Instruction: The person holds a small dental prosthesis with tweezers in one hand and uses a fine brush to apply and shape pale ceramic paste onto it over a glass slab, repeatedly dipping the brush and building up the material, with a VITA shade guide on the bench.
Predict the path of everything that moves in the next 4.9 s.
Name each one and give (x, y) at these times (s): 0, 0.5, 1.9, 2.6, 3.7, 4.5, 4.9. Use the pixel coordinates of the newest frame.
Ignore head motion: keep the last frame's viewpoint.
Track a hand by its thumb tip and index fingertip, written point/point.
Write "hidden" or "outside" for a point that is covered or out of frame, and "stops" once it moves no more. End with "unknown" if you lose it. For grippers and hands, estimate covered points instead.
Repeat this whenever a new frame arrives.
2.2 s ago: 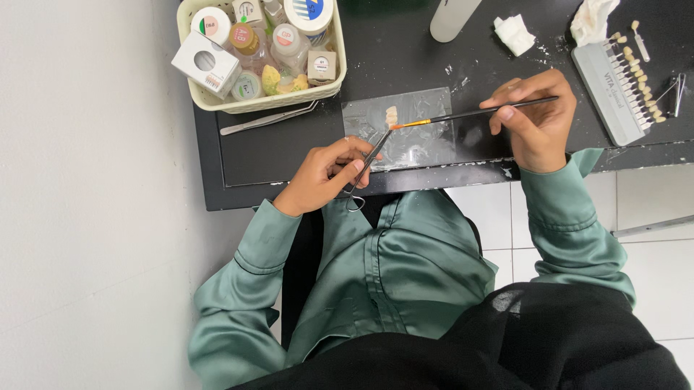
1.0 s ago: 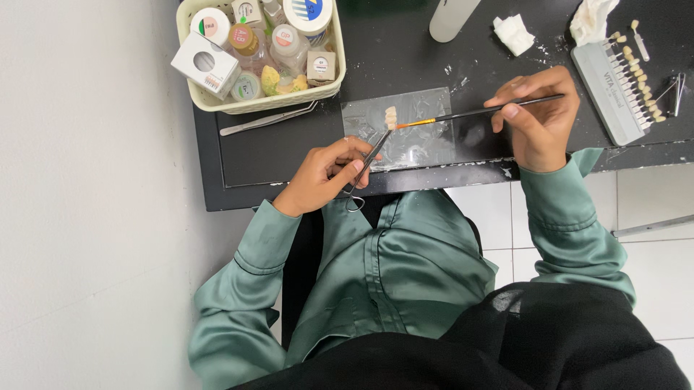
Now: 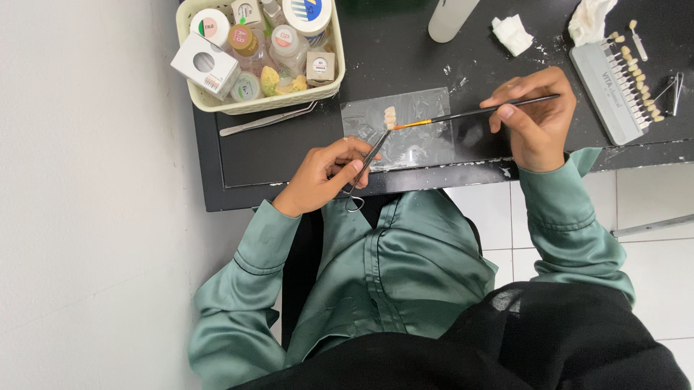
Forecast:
fine black-handled brush: (475, 112) (477, 110) (478, 111) (474, 111) (475, 111) (484, 102) (497, 91)
right hand: (503, 106)/(521, 96) (504, 106)/(522, 95) (503, 105)/(520, 95) (499, 105)/(516, 97) (500, 105)/(516, 100) (509, 90)/(529, 81) (521, 77)/(547, 69)

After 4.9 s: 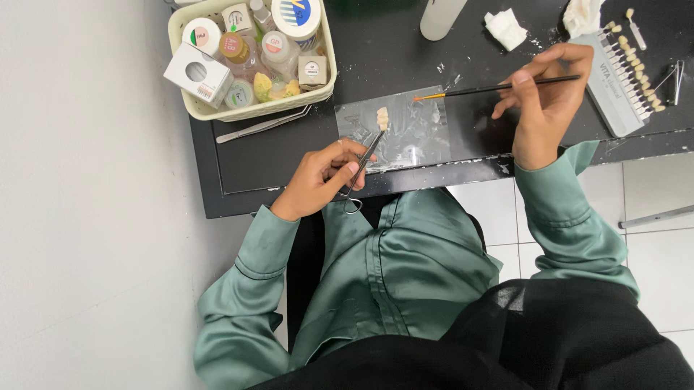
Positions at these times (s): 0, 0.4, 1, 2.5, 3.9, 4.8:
fine black-handled brush: (496, 88) (494, 91) (481, 115) (477, 116) (491, 114) (458, 133)
metal ring-handled forceps: (361, 165) (361, 164) (361, 164) (360, 163) (343, 165) (330, 175)
small ivory dental prosthesis: (383, 118) (383, 117) (383, 118) (383, 117) (356, 120) (341, 126)
left hand: (357, 166)/(367, 161) (356, 165)/(366, 158) (356, 165)/(366, 160) (355, 163)/(365, 160) (338, 164)/(351, 159) (327, 172)/(339, 165)
right hand: (518, 73)/(545, 63) (517, 72)/(544, 62) (498, 90)/(521, 76) (490, 94)/(513, 82) (512, 128)/(519, 122) (479, 145)/(491, 144)

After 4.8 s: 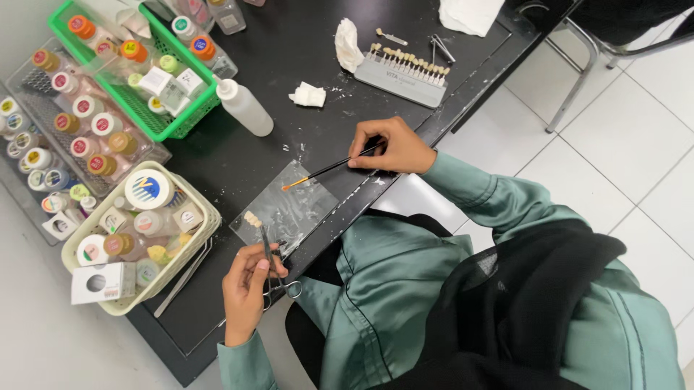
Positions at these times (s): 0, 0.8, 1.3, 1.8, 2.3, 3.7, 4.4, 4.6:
fine black-handled brush: (334, 166) (332, 125) (323, 121) (319, 129) (312, 146) (302, 162) (296, 162) (299, 173)
metal ring-handled forceps: (270, 260) (263, 230) (261, 230) (262, 230) (266, 235) (263, 243) (261, 236) (261, 236)
small ivory dental prosthesis: (253, 219) (253, 187) (252, 187) (252, 188) (253, 192) (249, 199) stops
left hand: (266, 260)/(273, 247) (260, 235)/(266, 226) (256, 233)/(264, 224) (257, 234)/(264, 224) (261, 239)/(266, 229) (259, 247)/(264, 237) (258, 240)/(264, 231) (260, 241)/(265, 232)
right hand: (354, 164)/(362, 157) (340, 103)/(352, 105) (336, 103)/(339, 109) (330, 115)/(336, 119) (325, 135)/(329, 138) (319, 153)/(314, 157) (320, 152)/(306, 155) (320, 162)/(308, 166)

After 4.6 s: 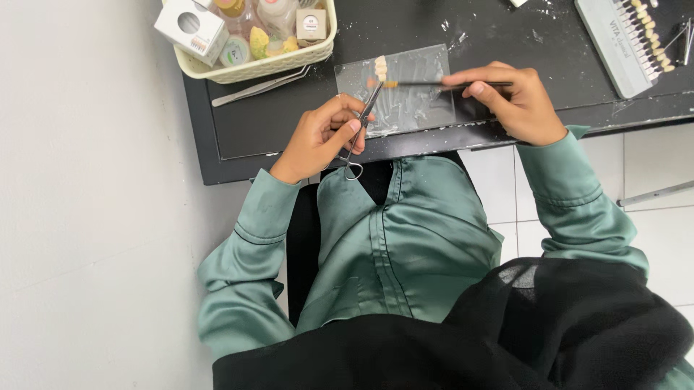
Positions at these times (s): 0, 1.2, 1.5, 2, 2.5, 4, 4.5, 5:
fine black-handled brush: (440, 83) (445, 93) (445, 93) (454, 78) (461, 63) (457, 76) (451, 62) (453, 82)
right hand: (472, 88)/(454, 82) (473, 81)/(454, 85) (478, 76)/(459, 83) (490, 63)/(470, 76) (503, 53)/(481, 64) (494, 58)/(477, 75) (486, 63)/(468, 71) (486, 63)/(468, 86)

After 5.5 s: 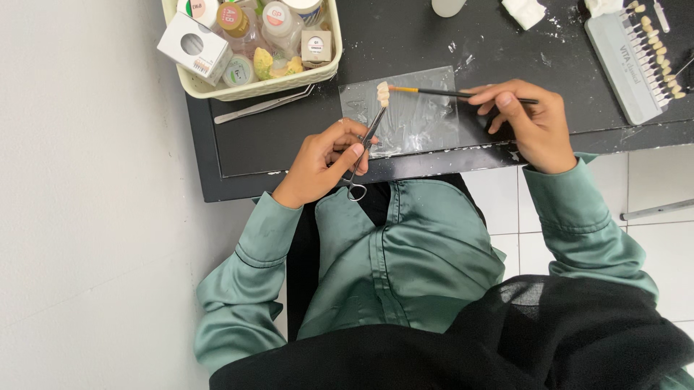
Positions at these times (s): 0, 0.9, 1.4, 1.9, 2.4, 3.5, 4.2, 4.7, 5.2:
fine black-handled brush: (462, 94) (476, 101) (480, 95) (485, 94) (482, 91) (493, 94) (488, 103) (485, 103) (467, 108)
right hand: (501, 94)/(482, 103) (524, 80)/(499, 107) (530, 79)/(506, 104) (542, 73)/(515, 102) (536, 77)/(506, 102) (560, 72)/(522, 96) (550, 85)/(514, 104) (543, 87)/(510, 105) (518, 102)/(490, 108)

